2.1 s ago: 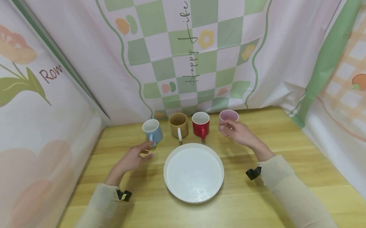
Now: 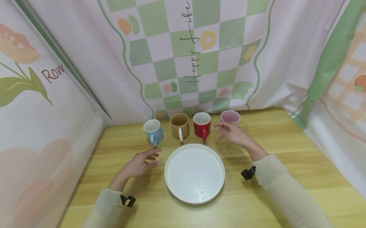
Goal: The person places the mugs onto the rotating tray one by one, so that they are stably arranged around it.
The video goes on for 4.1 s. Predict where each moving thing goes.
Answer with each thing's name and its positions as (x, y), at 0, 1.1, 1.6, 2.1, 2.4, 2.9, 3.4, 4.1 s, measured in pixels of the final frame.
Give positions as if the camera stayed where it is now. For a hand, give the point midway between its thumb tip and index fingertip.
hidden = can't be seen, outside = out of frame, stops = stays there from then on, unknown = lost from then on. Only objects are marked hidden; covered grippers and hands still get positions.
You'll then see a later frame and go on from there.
left hand: (168, 156) (173, 158) (174, 160) stops
right hand: (223, 128) (221, 129) (220, 129) (218, 130) (216, 130) (214, 131) stops

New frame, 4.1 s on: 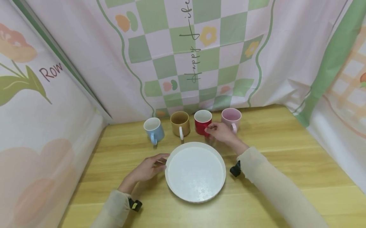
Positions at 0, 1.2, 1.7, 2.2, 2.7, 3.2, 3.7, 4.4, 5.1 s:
red mug with white inside: (203, 122) (204, 122) (204, 122) (205, 123) (205, 123) (203, 124) (201, 127) (195, 132) (188, 138)
right hand: (214, 130) (216, 130) (217, 130) (218, 131) (219, 132) (218, 134) (217, 138) (213, 144) (208, 150)

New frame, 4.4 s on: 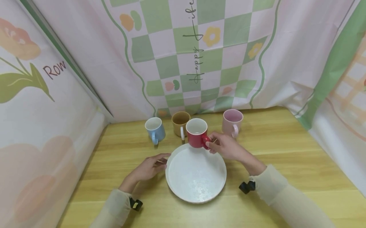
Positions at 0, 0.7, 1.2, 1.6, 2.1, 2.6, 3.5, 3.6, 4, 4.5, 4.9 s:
red mug with white inside: (197, 132) (190, 139) (186, 146) (184, 150) (182, 151) (182, 153) (182, 154) (182, 154) (181, 155) (181, 155) (179, 158)
right hand: (214, 145) (209, 151) (206, 156) (204, 160) (203, 162) (203, 163) (204, 153) (204, 152) (202, 150) (202, 148) (206, 145)

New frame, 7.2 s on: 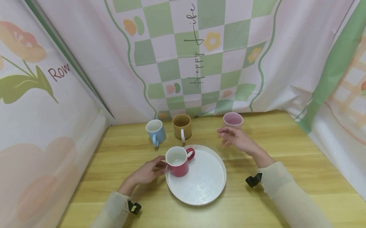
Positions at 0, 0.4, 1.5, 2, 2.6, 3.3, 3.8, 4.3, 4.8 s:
pink mug: (233, 122) (233, 122) (233, 122) (233, 122) (232, 125) (232, 125) (230, 125) (227, 125) (222, 128)
right hand: (227, 134) (232, 131) (244, 127) (246, 129) (242, 132) (241, 133) (242, 133) (239, 134) (237, 137)

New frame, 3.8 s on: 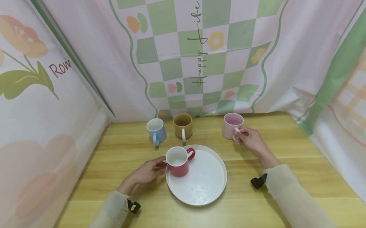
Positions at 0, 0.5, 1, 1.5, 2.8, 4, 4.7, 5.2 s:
pink mug: (233, 126) (229, 126) (225, 128) (222, 131) (211, 141) (204, 149) (199, 152) (199, 153)
right hand: (243, 134) (241, 134) (238, 138) (236, 141) (229, 154) (223, 164) (219, 164) (219, 162)

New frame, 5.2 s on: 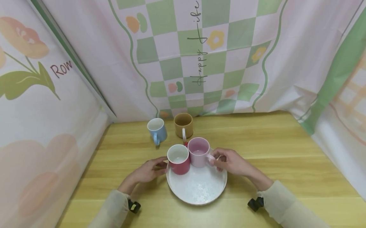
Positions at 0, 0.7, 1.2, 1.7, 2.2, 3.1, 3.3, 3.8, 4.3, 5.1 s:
left hand: (176, 163) (177, 164) (177, 164) (177, 163) (175, 161) (166, 150) (164, 148) (159, 145) (158, 142) (161, 140)
right hand: (219, 162) (218, 157) (220, 155) (222, 154) (227, 155) (226, 156) (226, 156) (227, 158) (228, 160) (229, 162)

